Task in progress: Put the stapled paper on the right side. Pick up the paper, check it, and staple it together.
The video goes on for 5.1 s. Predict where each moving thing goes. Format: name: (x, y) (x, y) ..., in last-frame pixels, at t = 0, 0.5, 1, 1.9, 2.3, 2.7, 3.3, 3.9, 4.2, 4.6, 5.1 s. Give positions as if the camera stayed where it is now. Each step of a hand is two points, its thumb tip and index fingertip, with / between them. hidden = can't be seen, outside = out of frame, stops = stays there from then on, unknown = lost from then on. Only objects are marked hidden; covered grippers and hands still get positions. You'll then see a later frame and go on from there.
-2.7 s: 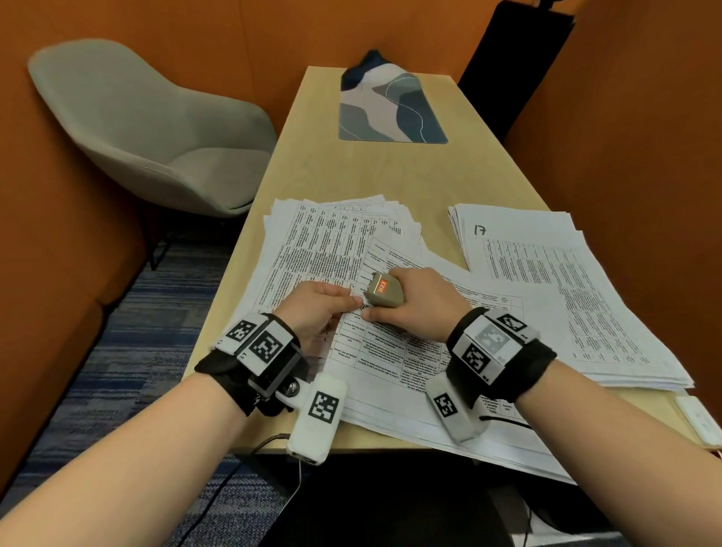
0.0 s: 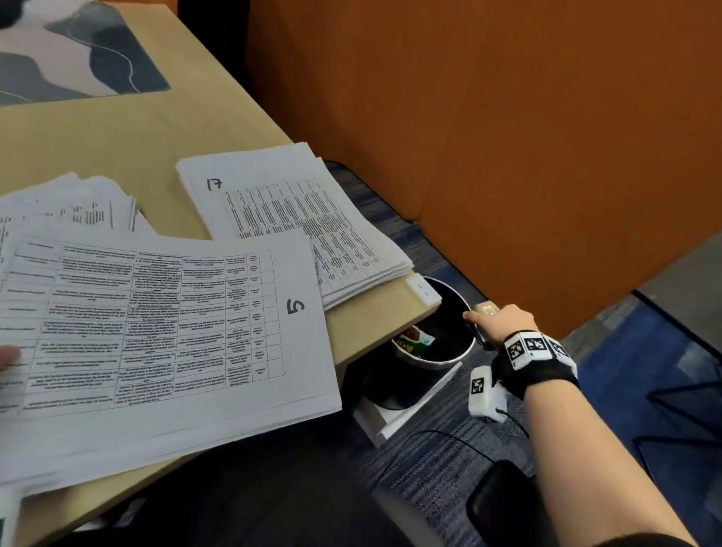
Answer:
beige stapler: hidden (441, 194) (215, 217) hidden hidden hidden (44, 219) stops
printed paper set marked 5: hidden (169, 338) (167, 330) (166, 350) (151, 334) (14, 210) outside outside outside outside outside

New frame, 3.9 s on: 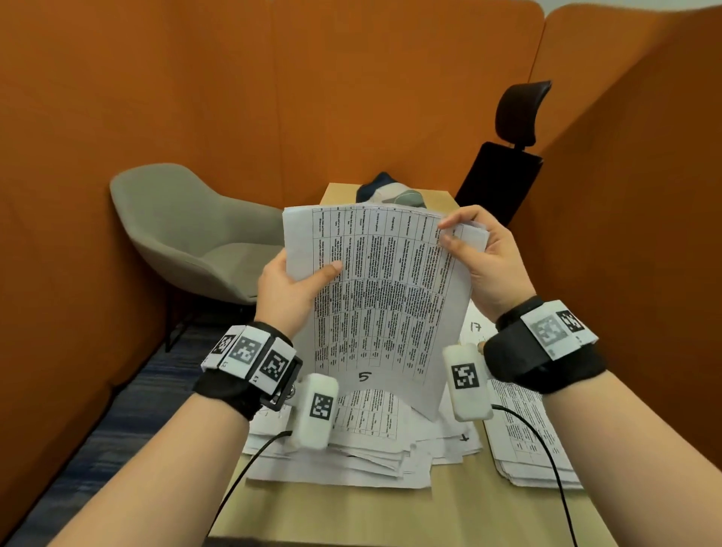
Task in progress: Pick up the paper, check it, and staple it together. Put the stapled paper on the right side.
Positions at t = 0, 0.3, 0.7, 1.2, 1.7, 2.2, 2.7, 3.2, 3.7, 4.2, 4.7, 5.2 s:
printed paper set marked 5: (381, 299) (382, 301) (385, 304) (386, 303) (398, 284) (398, 353) (383, 289) (389, 271) (368, 244) (379, 286) (382, 295) (375, 300)
left hand: (338, 259)/(324, 241) (340, 261)/(328, 244) (348, 270)/(337, 254) (344, 281)/(336, 268) (349, 271)/(340, 253) (355, 321)/(349, 317) (335, 271)/(277, 241) (341, 265)/(344, 277) (319, 263)/(320, 254) (332, 271)/(326, 257) (342, 273)/(327, 256) (363, 275)/(353, 274)
right hand: (435, 235)/(440, 230) (442, 227)/(447, 221) (447, 225)/(451, 218) (439, 245)/(447, 232) (458, 205)/(456, 199) (447, 297)/(442, 291) (443, 289)/(446, 294) (424, 227)/(458, 168) (425, 273)/(421, 259) (418, 285)/(417, 271) (418, 291)/(421, 275) (383, 253)/(355, 196)

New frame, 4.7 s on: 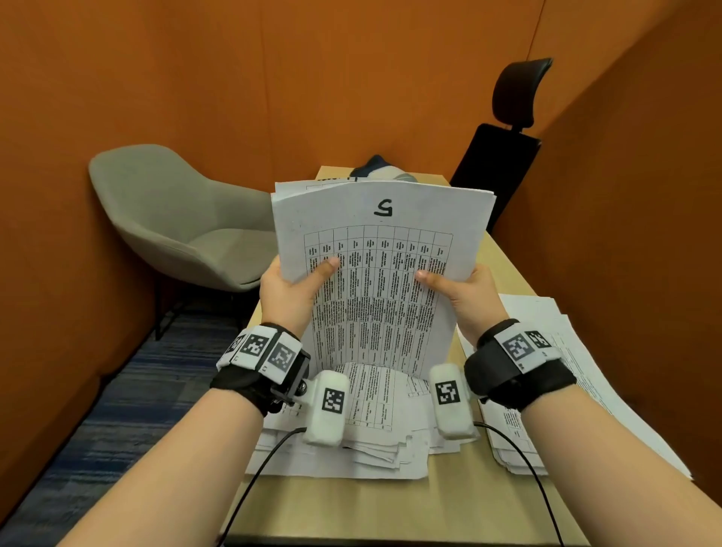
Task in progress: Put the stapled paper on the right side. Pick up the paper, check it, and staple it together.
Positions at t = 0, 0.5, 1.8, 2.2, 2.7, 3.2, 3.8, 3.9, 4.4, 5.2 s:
beige stapler: (516, 352) (516, 352) (516, 352) (516, 352) (496, 343) (498, 255) (472, 267) (474, 267) (513, 272) (599, 322)
printed paper set marked 5: (378, 282) (373, 290) (422, 347) (432, 400) (445, 404) (453, 407) (455, 402) (453, 401) (451, 397) (550, 354)
left hand: (335, 259)/(320, 241) (358, 261)/(347, 260) (351, 315)/(352, 309) (396, 318)/(371, 269) (400, 326)/(394, 326) (411, 325)/(406, 331) (421, 318)/(421, 323) (421, 318)/(421, 324) (404, 304)/(404, 312) (472, 353)/(461, 327)
right hand: (416, 278)/(420, 260) (379, 237)/(350, 174) (467, 306)/(458, 287) (443, 357)/(432, 336) (503, 348)/(506, 338) (457, 267)/(469, 256) (438, 267)/(452, 267) (444, 264)/(443, 274) (484, 260)/(485, 260) (571, 297)/(575, 317)

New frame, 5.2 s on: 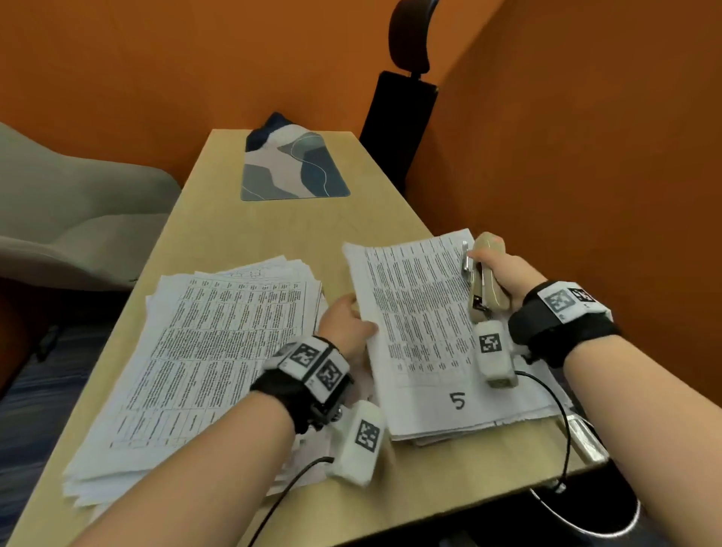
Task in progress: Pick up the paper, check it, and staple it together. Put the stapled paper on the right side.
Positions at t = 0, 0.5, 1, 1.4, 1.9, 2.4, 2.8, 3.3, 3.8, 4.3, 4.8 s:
beige stapler: (485, 276) (476, 288) (407, 282) (396, 296) (396, 296) (396, 296) (396, 296) (396, 296) (381, 269) (248, 341) (237, 348)
unnumbered paper set with printed tables: (209, 355) (209, 355) (209, 355) (242, 355) (229, 362) (221, 347) (232, 357) (316, 389) (328, 405) (302, 430) (296, 439)
left hand: (373, 327)/(362, 299) (392, 329)/(381, 321) (325, 292)/(322, 292) (200, 323)/(200, 330) (179, 317)/(153, 299) (160, 309)/(134, 292) (210, 237)/(189, 197) (261, 295)/(258, 298) (275, 313)/(259, 331) (245, 337)/(251, 346) (240, 346)/(247, 354)
right hand: (464, 251)/(472, 270) (452, 274)/(470, 289) (410, 290)/(418, 284) (298, 299)/(306, 306) (279, 315)/(295, 312) (292, 293)/(280, 274) (288, 254)/(255, 232) (369, 269)/(363, 257) (395, 277)/(398, 272) (255, 359)/(276, 320) (245, 356)/(274, 321)

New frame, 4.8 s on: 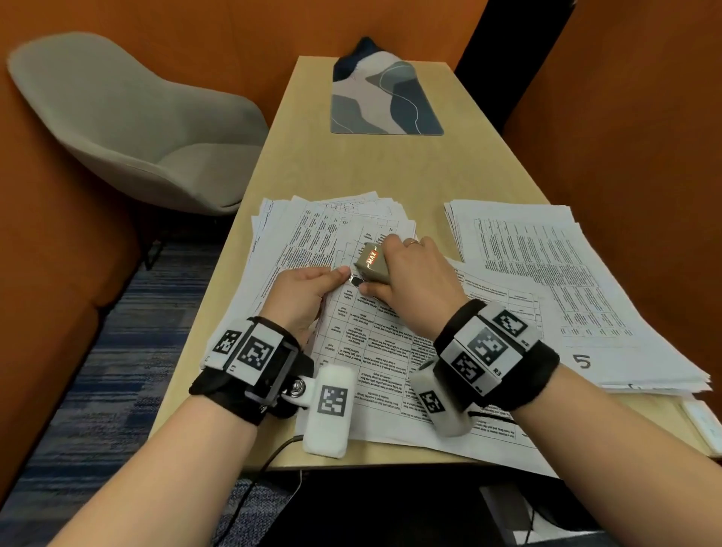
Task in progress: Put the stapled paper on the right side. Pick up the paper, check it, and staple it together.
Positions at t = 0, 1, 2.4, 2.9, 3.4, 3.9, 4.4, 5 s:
beige stapler: (371, 264) (371, 279) hidden (679, 266) (520, 264) (571, 257) stops
unnumbered paper set with printed tables: (412, 361) (420, 357) hidden (433, 348) (446, 350) (433, 363) (439, 360) (436, 270)
left hand: (349, 270)/(354, 278) (354, 283)/(349, 293) unknown
right hand: (355, 279)/(381, 251) (351, 293)/(372, 260) unknown

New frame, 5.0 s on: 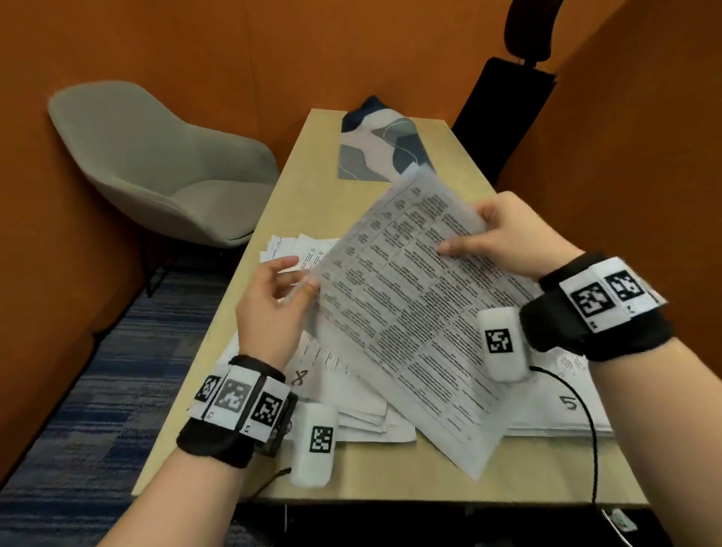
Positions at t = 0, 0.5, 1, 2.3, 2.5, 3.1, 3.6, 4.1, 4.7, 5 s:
beige stapler: (539, 304) (539, 304) (539, 304) (539, 304) (513, 303) (551, 187) (519, 170) (509, 175) (539, 184) (566, 173)
unnumbered paper set with printed tables: (429, 310) (416, 196) (385, 238) (409, 285) (394, 305) (399, 313) (404, 320) (409, 322) stops
left hand: (317, 276)/(302, 255) (333, 156)/(343, 143) (326, 169)/(318, 148) (351, 222)/(349, 213) (352, 249)/(352, 252) (354, 259)/(355, 263) (365, 269)/(347, 297) (371, 271)/(352, 304) (378, 274)/(358, 309) (366, 270)/(347, 305)
right hand: (434, 249)/(433, 236) (492, 168)/(479, 137) (462, 160)/(468, 119) (477, 178)/(477, 159) (497, 289)/(512, 290) (518, 199)/(532, 188) (479, 161)/(480, 157) (467, 164)/(463, 169) (511, 154)/(499, 173) (548, 144)/(537, 157)

